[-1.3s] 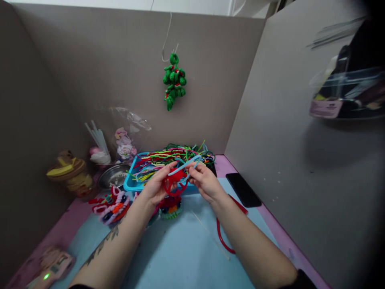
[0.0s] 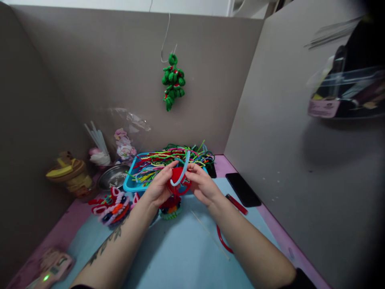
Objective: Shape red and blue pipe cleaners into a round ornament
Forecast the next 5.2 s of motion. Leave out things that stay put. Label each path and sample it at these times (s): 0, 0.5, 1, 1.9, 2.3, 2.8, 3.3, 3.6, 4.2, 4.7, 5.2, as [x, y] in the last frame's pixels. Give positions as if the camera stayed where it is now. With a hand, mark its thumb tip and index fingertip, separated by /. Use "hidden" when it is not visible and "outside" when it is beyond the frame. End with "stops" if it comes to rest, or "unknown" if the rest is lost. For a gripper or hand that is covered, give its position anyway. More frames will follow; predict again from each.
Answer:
red and blue pipe cleaner ornament: [180, 179] [183, 177] [188, 180] [184, 174] stops
left hand: [174, 170]/[177, 163] [177, 170]/[179, 165] [186, 190]/[186, 177] [182, 181]/[183, 178] [183, 182]/[183, 178] [179, 179]/[179, 183] [182, 182]/[178, 188] [181, 179]/[180, 183] stops
right hand: [185, 173]/[187, 170] [186, 171]/[191, 167] [187, 179]/[189, 167] [189, 180]/[189, 166] [190, 179]/[188, 167] [190, 182]/[185, 174] [192, 183]/[186, 174] [190, 181]/[185, 173] [189, 182]/[187, 167] [190, 181]/[188, 162] [189, 180]/[189, 163]

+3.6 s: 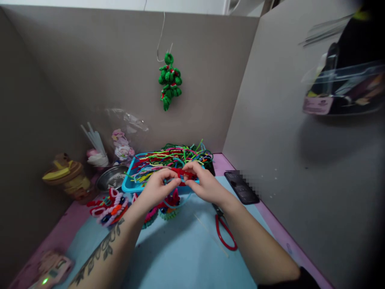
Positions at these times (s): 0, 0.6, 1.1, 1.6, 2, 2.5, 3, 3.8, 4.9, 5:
left hand: [179, 179]/[178, 183] [179, 177]/[175, 182] [179, 177]/[175, 180] [180, 177]/[176, 181] [173, 168]/[173, 166] [180, 174]/[180, 169] [174, 171]/[175, 168] [179, 174]/[177, 174] [172, 172]/[174, 163] [173, 173]/[176, 164]
right hand: [188, 181]/[183, 172] [187, 181]/[185, 166] [188, 180]/[186, 161] [187, 180]/[187, 162] [189, 174]/[192, 161] [189, 169]/[194, 165] [184, 170]/[188, 167] [183, 182]/[174, 179] [205, 166]/[203, 174] [203, 168]/[202, 176]

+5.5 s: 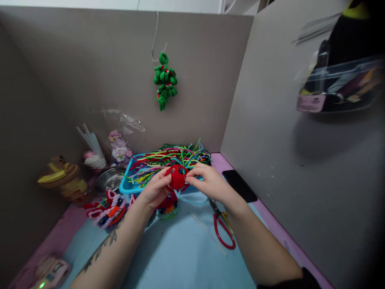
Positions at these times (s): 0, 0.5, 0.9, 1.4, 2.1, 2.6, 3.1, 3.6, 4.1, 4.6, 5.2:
red and blue pipe cleaner ornament: [177, 177] [167, 167] [168, 168] [168, 169] [166, 169] [171, 170] [173, 171] [171, 170] [173, 171] stops
left hand: [173, 177]/[177, 168] [156, 164]/[160, 160] [160, 165]/[162, 163] [159, 167]/[162, 163] [155, 165]/[159, 162] [165, 167]/[167, 163] [167, 167]/[168, 164] [163, 166]/[165, 166] [165, 167]/[167, 166] [168, 168]/[172, 166] [169, 169]/[172, 164]
right hand: [186, 178]/[185, 181] [180, 181]/[180, 175] [176, 177]/[176, 178] [180, 175]/[180, 177] [191, 181]/[190, 183] [183, 171]/[184, 170] [188, 166]/[185, 169] [180, 178]/[177, 177] [183, 175]/[180, 175] [183, 172]/[185, 167] [183, 177]/[182, 170]

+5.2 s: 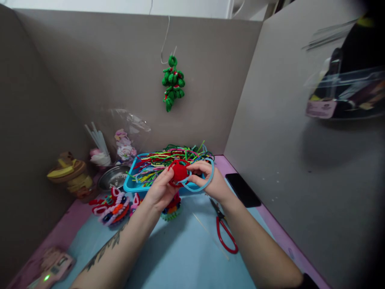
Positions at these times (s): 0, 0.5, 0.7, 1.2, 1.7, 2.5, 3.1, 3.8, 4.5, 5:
red and blue pipe cleaner ornament: [179, 173] [180, 173] [181, 173] [179, 171] [184, 172] [184, 167] [175, 164] [178, 166] [181, 167] [184, 168]
left hand: [174, 169]/[177, 165] [174, 169]/[177, 165] [175, 170]/[178, 166] [173, 167]/[176, 166] [174, 168]/[170, 166] [181, 175]/[176, 165] [172, 170]/[166, 161] [177, 171]/[169, 160] [181, 173]/[175, 163] [185, 176]/[179, 167]
right hand: [188, 178]/[187, 171] [189, 175]/[187, 174] [190, 172]/[190, 174] [188, 173]/[188, 171] [189, 171]/[192, 170] [189, 170]/[192, 168] [178, 185]/[177, 186] [186, 173]/[188, 171] [188, 173]/[186, 170] [191, 172]/[186, 171]

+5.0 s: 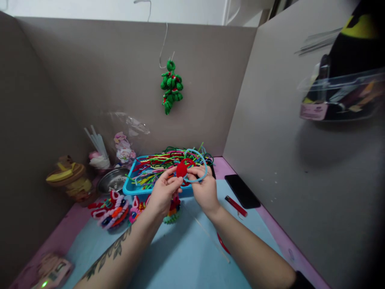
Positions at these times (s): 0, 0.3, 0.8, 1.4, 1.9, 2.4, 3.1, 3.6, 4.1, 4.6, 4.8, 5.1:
red and blue pipe cleaner ornament: [183, 170] [183, 175] [180, 179] [178, 181] [183, 182] [182, 183] [179, 185] [181, 185] [180, 182] [186, 167] [184, 169] [182, 170]
left hand: [184, 178]/[178, 169] [180, 176]/[176, 166] [181, 185]/[180, 165] [182, 186]/[179, 165] [184, 195]/[193, 197] [182, 182]/[180, 167] [180, 190]/[184, 174] [181, 191]/[185, 178] [181, 191]/[183, 173] [173, 174]/[171, 170] [180, 180]/[176, 166] [182, 181]/[176, 167]
right hand: [190, 174]/[185, 173] [191, 173]/[184, 174] [190, 178]/[181, 180] [188, 179]/[185, 180] [188, 178]/[188, 181] [188, 177]/[187, 173] [185, 186]/[188, 189] [185, 188]/[189, 194] [183, 186]/[188, 190] [193, 166]/[195, 174] [190, 168]/[190, 175] [187, 170]/[185, 174]

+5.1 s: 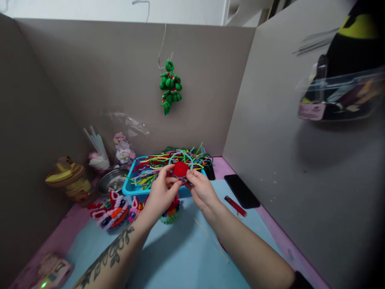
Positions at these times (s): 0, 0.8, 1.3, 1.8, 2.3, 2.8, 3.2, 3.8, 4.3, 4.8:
left hand: [181, 181]/[175, 167] [177, 186]/[176, 178] [174, 174]/[166, 171] [177, 176]/[171, 174] [175, 174]/[166, 175] [175, 176]/[167, 176] [177, 179]/[173, 175] [175, 176]/[169, 173] [178, 176]/[170, 173] [178, 176]/[171, 173]
right hand: [186, 170]/[184, 175] [184, 181]/[181, 181] [192, 172]/[190, 167] [184, 175]/[185, 178] [181, 180]/[183, 182] [184, 178]/[183, 183] [185, 176]/[185, 182] [189, 173]/[187, 176] [184, 182]/[181, 183] [186, 175]/[184, 175]

